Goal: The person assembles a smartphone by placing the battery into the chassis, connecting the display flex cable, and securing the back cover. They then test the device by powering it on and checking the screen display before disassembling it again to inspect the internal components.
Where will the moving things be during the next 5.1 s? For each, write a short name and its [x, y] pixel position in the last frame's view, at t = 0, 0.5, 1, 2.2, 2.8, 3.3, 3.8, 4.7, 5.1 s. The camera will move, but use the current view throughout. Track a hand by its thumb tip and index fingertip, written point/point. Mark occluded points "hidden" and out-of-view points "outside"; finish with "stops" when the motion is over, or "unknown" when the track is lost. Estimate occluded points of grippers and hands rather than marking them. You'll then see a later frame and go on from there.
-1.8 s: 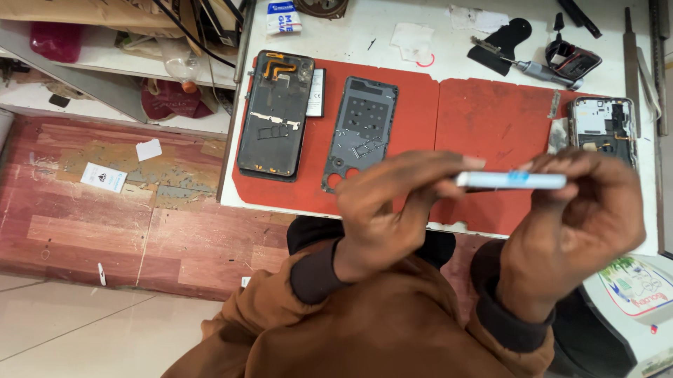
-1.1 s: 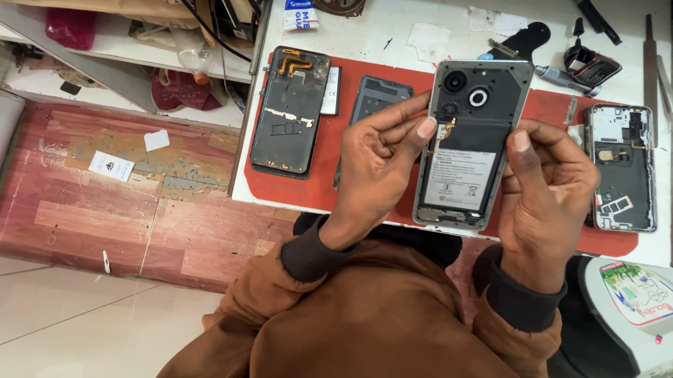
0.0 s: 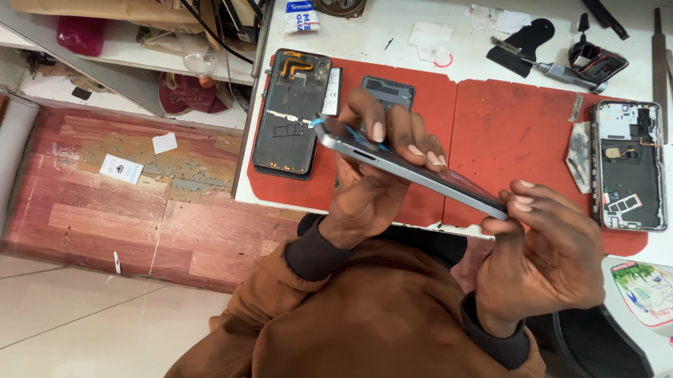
silver smartphone with printed screen film: [410, 170] [401, 172] [396, 175] [376, 168] [381, 189] [383, 192] [380, 208] [389, 138] [376, 137]
left hand: [380, 178]/[377, 143] [396, 181]/[367, 147] [385, 197]/[382, 158] [344, 183]/[338, 151] [343, 193]/[350, 171] [343, 182]/[353, 179] [354, 224]/[364, 194] [351, 148]/[354, 126] [357, 135]/[361, 63]
right hand: [496, 195]/[520, 203] [504, 194]/[512, 198] [460, 196]/[485, 199] [481, 183]/[507, 186] [504, 208]/[525, 212] [489, 185]/[500, 193] [496, 181]/[495, 189] [487, 164]/[516, 155] [493, 173]/[483, 161]

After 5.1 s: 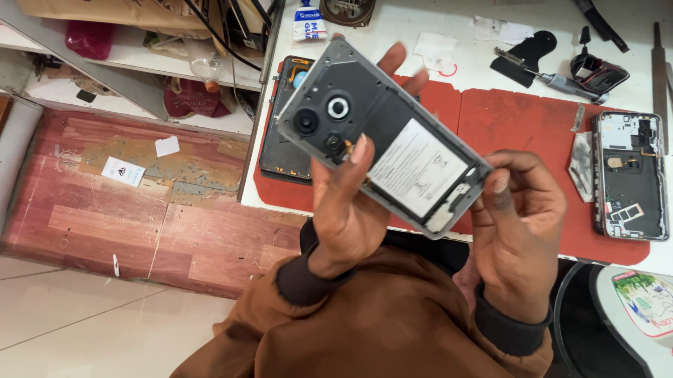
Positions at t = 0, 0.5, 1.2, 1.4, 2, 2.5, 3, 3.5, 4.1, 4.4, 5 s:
silver smartphone with printed screen film: [383, 140] [453, 165] [547, 183] [564, 188] [568, 209] [577, 202] [578, 212] [568, 201] [560, 173] [549, 193] [545, 179]
left hand: [366, 138]/[370, 68] [404, 93]/[445, 131] [483, 203]/[470, 198] [508, 177]/[525, 146] [489, 174]/[516, 179] [513, 172]/[525, 183] [497, 185]/[512, 198] [534, 192]/[537, 194] [545, 177]/[537, 160] [540, 247]/[579, 130] [568, 221]/[552, 132]
right hand: [498, 177]/[488, 165] [515, 212]/[535, 196] [622, 202]/[623, 195] [614, 207]/[622, 200] [609, 227]/[631, 225] [631, 213]/[635, 212] [633, 226]/[638, 214] [603, 206]/[615, 193] [611, 168]/[611, 164] [609, 159]/[605, 164] [606, 207]/[635, 208]

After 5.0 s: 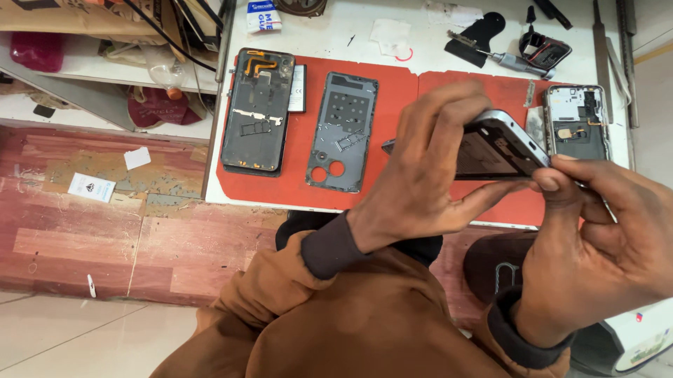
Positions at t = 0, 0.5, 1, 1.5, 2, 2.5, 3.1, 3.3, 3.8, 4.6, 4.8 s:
silver smartphone with printed screen film: [492, 148] [493, 197] [477, 205] [472, 228] [473, 223] [451, 231] [479, 220] [485, 222] [489, 227] [420, 133] [419, 147]
left hand: [517, 186]/[490, 101] [503, 208]/[510, 181] [488, 214]/[489, 185] [492, 243]/[503, 201] [485, 240]/[495, 202] [488, 255]/[486, 213] [497, 236]/[509, 200] [488, 230]/[512, 195] [505, 228]/[515, 205] [446, 105]/[450, 60] [433, 107]/[437, 57]
right hand: [548, 169]/[573, 168] [558, 223]/[551, 182] [544, 189]/[556, 195] [528, 208]/[534, 210] [524, 207]/[533, 208] [463, 230]/[516, 214] [527, 205]/[552, 217] [506, 222]/[547, 222] [512, 210]/[545, 211] [487, 164]/[510, 144] [477, 186]/[489, 161]

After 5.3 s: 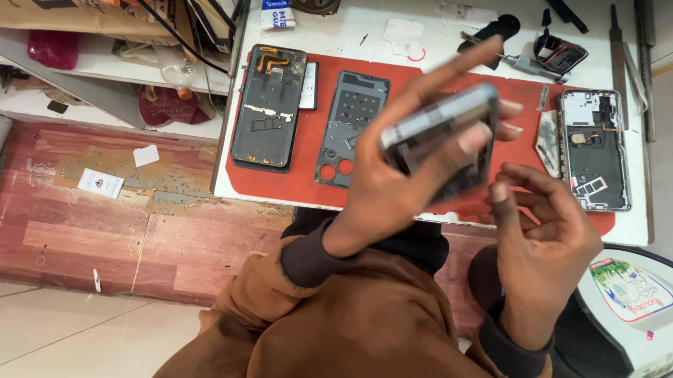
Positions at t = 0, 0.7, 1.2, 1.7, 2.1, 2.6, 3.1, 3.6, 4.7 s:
silver smartphone with printed screen film: [442, 145] [466, 130] [423, 107] [406, 110] [404, 114] [405, 121] [411, 127] [415, 134] [436, 174]
left hand: [477, 147]/[474, 87] [481, 164]/[547, 148] [464, 133]/[421, 70] [454, 131]/[410, 81] [441, 119]/[416, 99] [409, 97]/[411, 111] [408, 97]/[421, 117] [455, 137]/[431, 102] [464, 178]/[448, 145]
right hand: [502, 190]/[514, 178] [533, 203]/[524, 172] [454, 206]/[457, 168] [440, 200]/[449, 172] [429, 205]/[453, 174] [416, 198]/[450, 169] [434, 194]/[451, 160] [451, 201]/[454, 173] [478, 160]/[499, 111]

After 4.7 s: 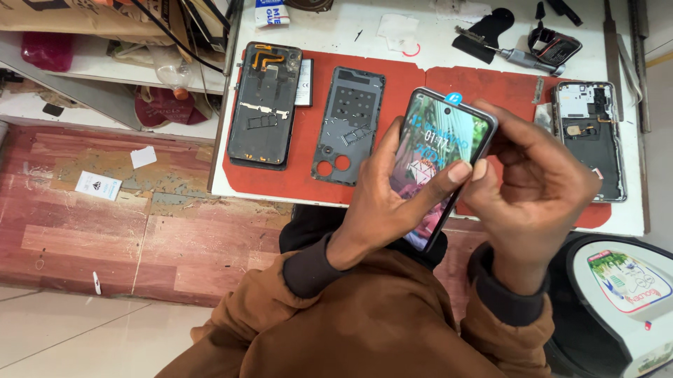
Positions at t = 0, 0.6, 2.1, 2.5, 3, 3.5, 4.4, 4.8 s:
silver smartphone with printed screen film: [434, 168] [440, 167] [454, 169] [447, 187] [452, 193] [439, 173] [435, 165] [426, 141]
left hand: [463, 172]/[447, 138] [466, 230]/[432, 121] [456, 220]/[420, 124] [441, 232]/[428, 139] [440, 237]/[437, 144] [460, 230]/[439, 125] [446, 223]/[423, 126] [426, 164]/[402, 88]
right hand: [477, 153]/[498, 103] [483, 165]/[506, 109] [524, 163]/[516, 143] [524, 196]/[518, 166] [521, 206]/[528, 171] [494, 159]/[504, 119] [477, 158]/[491, 122] [455, 187]/[461, 117]

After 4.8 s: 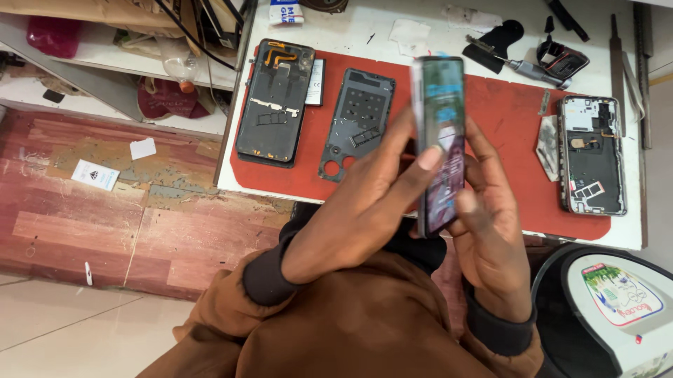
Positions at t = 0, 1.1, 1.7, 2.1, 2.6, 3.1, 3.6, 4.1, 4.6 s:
silver smartphone with printed screen film: [440, 146] [454, 152] [442, 172] [441, 178] [474, 187] [464, 200] [466, 203] [461, 192] [490, 183]
left hand: [440, 168]/[418, 93] [413, 214]/[417, 83] [421, 183]/[443, 83] [425, 157]/[447, 90] [443, 174]/[480, 126] [425, 183]/[448, 162] [425, 185]/[435, 165] [420, 184]/[470, 133] [450, 165]/[478, 124]
right hand: [467, 192]/[472, 125] [409, 241]/[476, 137] [404, 251]/[468, 148] [408, 261]/[467, 155] [415, 236]/[475, 168] [414, 245]/[472, 173] [418, 247]/[473, 183] [411, 253]/[489, 163] [440, 236]/[528, 154]

